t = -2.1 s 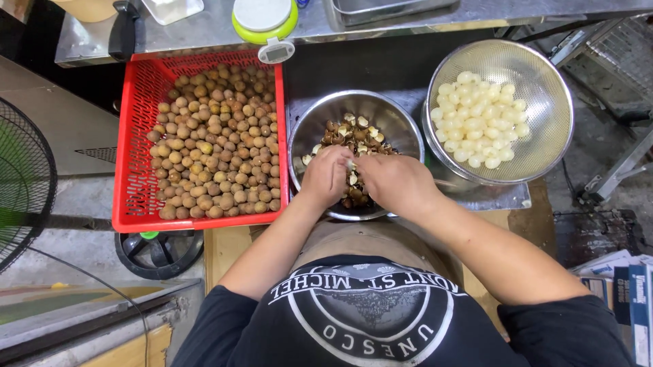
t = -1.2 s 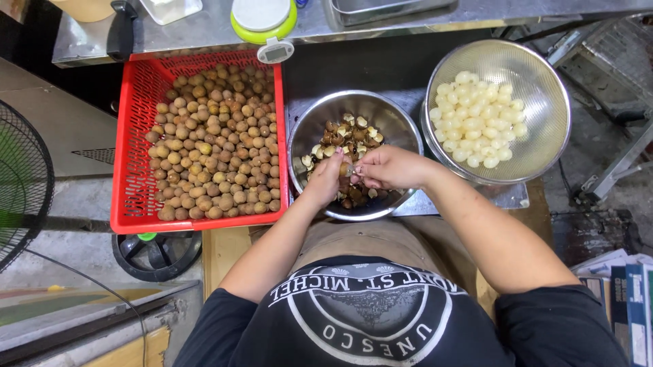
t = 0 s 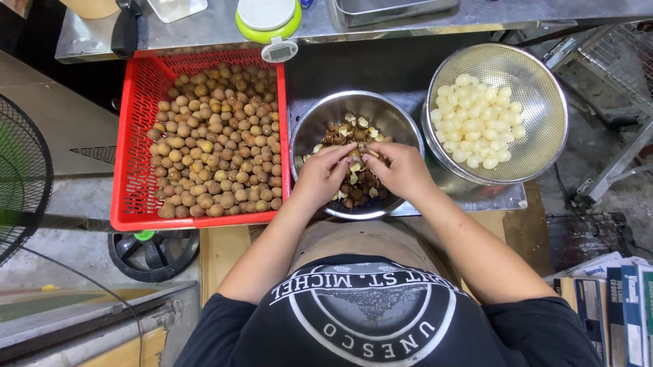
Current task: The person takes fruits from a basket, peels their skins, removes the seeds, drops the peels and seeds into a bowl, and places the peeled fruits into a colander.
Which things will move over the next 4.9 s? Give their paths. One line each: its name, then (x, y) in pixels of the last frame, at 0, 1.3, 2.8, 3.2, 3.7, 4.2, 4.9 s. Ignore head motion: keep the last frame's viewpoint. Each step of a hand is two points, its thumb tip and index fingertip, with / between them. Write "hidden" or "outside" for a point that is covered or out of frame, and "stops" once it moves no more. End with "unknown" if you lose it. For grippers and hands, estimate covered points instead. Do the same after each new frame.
thin brass-tipped pitting tool: (373, 154) hidden (416, 166) (388, 158) (360, 151) (355, 152) (362, 157)
longan fruit: (356, 155) (425, 118) hidden hidden hidden hidden hidden
longan fruit: hidden hidden (338, 148) (345, 166) (340, 140) (341, 144) (350, 156)
left hand: (349, 162)/(354, 145) (339, 166)/(329, 135) (334, 151)/(342, 139) (347, 167)/(351, 169) (335, 148)/(340, 126) (345, 154)/(342, 131) (341, 153)/(349, 148)
right hand: (368, 158)/(369, 150) (428, 120)/(435, 117) (366, 165)/(340, 142) (366, 139)/(354, 120) (366, 158)/(358, 149) (359, 157)/(353, 148) (365, 165)/(368, 161)

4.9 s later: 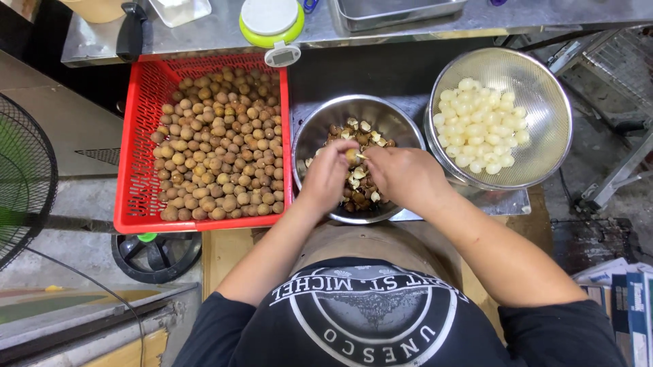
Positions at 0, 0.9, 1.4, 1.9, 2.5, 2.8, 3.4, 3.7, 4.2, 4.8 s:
thin brass-tipped pitting tool: (363, 157) (361, 163) (360, 165) (358, 167) (383, 164) (385, 161) (391, 154) (376, 165) (386, 159) (375, 157)
longan fruit: (352, 156) (351, 165) (351, 164) (346, 167) (347, 159) (371, 167) (366, 157) (367, 166) (347, 140) (346, 153)
left hand: (343, 153)/(351, 148) (346, 149)/(352, 176) (350, 159)/(348, 163) (338, 146)/(355, 174) (342, 151)/(351, 156) (366, 171)/(368, 161) (361, 166)/(361, 149) (364, 168)/(365, 157) (339, 147)/(341, 131) (338, 150)/(343, 141)
right hand: (367, 165)/(370, 161) (368, 177)/(365, 166) (363, 171)/(364, 172) (361, 171)/(362, 182) (376, 170)/(376, 168) (380, 166)/(383, 166) (373, 157)/(375, 148) (374, 170)/(374, 159) (373, 161)/(373, 157) (362, 158)/(365, 155)

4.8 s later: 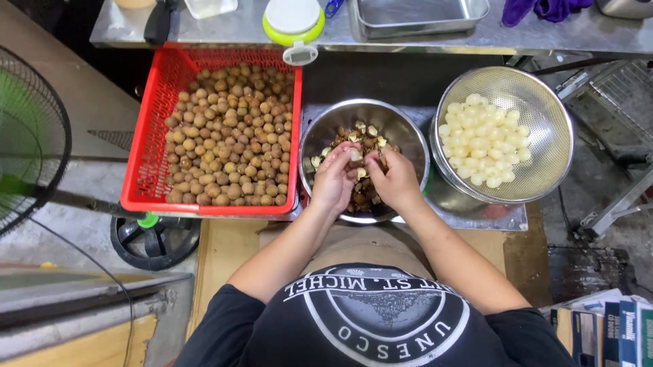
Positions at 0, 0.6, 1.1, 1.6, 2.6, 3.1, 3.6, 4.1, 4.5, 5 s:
thin brass-tipped pitting tool: (383, 161) (400, 158) (391, 174) (510, 141) hidden hidden hidden (371, 163) (367, 159) (392, 185)
longan fruit: (355, 154) (371, 162) (374, 169) (485, 137) hidden hidden hidden hidden hidden hidden
longan fruit: hidden hidden hidden hidden (353, 151) (353, 153) (357, 176) (355, 149) (357, 152) (352, 173)
left hand: (347, 150)/(353, 143) (365, 172)/(367, 155) (365, 170)/(369, 161) (228, 131)/(226, 128) (343, 151)/(353, 137) (344, 152)/(355, 144) (357, 173)/(364, 170) (350, 155)/(353, 136) (354, 160)/(355, 142) (356, 151)/(353, 182)
right hand: (370, 161)/(373, 158) (378, 162)/(378, 157) (382, 167)/(381, 168) (481, 144)/(492, 145) (374, 168)/(357, 139) (373, 172)/(356, 146) (388, 148)/(381, 130) (377, 169)/(371, 161) (370, 167)/(369, 157) (366, 179)/(373, 181)

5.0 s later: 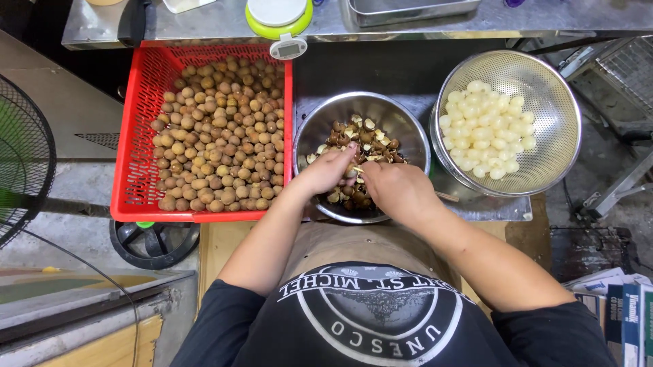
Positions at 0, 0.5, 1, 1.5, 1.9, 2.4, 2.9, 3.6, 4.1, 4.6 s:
thin brass-tipped pitting tool: (393, 179) (398, 178) (369, 170) (369, 169) (382, 155) (386, 150) (405, 145) (375, 136) (394, 133) (415, 130)
longan fruit: (351, 168) (354, 173) (360, 169) (355, 163) (365, 159) (363, 151) (381, 147) (365, 153) (354, 157) (398, 140)
left hand: (354, 146)/(352, 177) (352, 151)/(354, 180) (352, 159)/(353, 171) (345, 153)/(361, 169) (361, 161)/(365, 148) (348, 150)/(355, 142) (369, 161)/(374, 152) (316, 147)/(312, 137) (354, 160)/(343, 141) (356, 178)/(352, 154)
right hand: (366, 175)/(374, 177) (372, 179)/(375, 179) (369, 177)/(371, 177) (371, 169)/(372, 183) (376, 159)/(376, 150) (375, 154)/(373, 153) (387, 152)/(391, 145) (367, 145)/(366, 134) (356, 164)/(348, 147) (407, 142)/(398, 134)

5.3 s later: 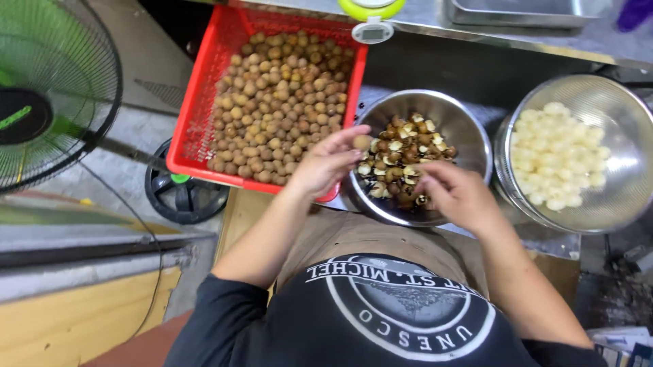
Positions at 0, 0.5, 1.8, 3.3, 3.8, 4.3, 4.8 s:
thin brass-tipped pitting tool: (446, 147) (424, 157) (425, 152) (458, 179) (415, 171) (405, 169) (434, 155)
longan fruit: (361, 142) (406, 144) (408, 137) (398, 172) (405, 168) (393, 162) (413, 158)
left hand: (358, 153)/(367, 128) (400, 146)/(413, 135) (401, 148)/(409, 122) (403, 147)/(412, 175) (401, 157)/(397, 169) (382, 145)/(399, 167) (405, 165)/(415, 144)
right hand: (426, 180)/(419, 165) (430, 169)/(418, 139) (429, 161)/(423, 151) (431, 182)/(422, 166) (415, 177)/(414, 184) (407, 172)/(402, 181) (423, 162)/(424, 150)

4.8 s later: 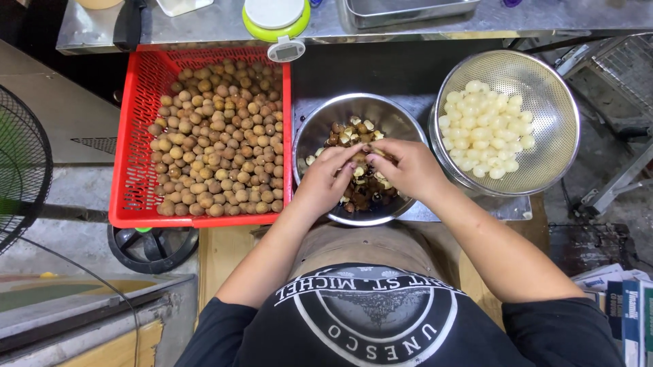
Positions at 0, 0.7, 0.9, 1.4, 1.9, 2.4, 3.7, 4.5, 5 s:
thin brass-tipped pitting tool: (377, 152) (396, 147) (390, 148) (411, 153) (440, 145) (471, 138) hidden hidden hidden
longan fruit: (359, 158) (363, 154) (355, 150) (394, 153) (495, 118) hidden hidden hidden hidden
longan fruit: hidden hidden hidden hidden hidden hidden (258, 163) (357, 161) (348, 160)
left hand: (353, 167)/(358, 145) (350, 152)/(357, 145) (340, 151)/(345, 142) (370, 159)/(373, 147) (301, 165)/(286, 131) (272, 189)/(276, 157) (254, 165)/(263, 152) (350, 160)/(361, 149) (345, 157)/(357, 152)
right hand: (369, 160)/(368, 148) (377, 153)/(377, 153) (371, 150)/(370, 147) (405, 154)/(396, 155) (512, 114)/(490, 118) (457, 140)/(478, 110) (400, 185)/(385, 177) (381, 179)/(357, 151) (368, 169)/(351, 150)

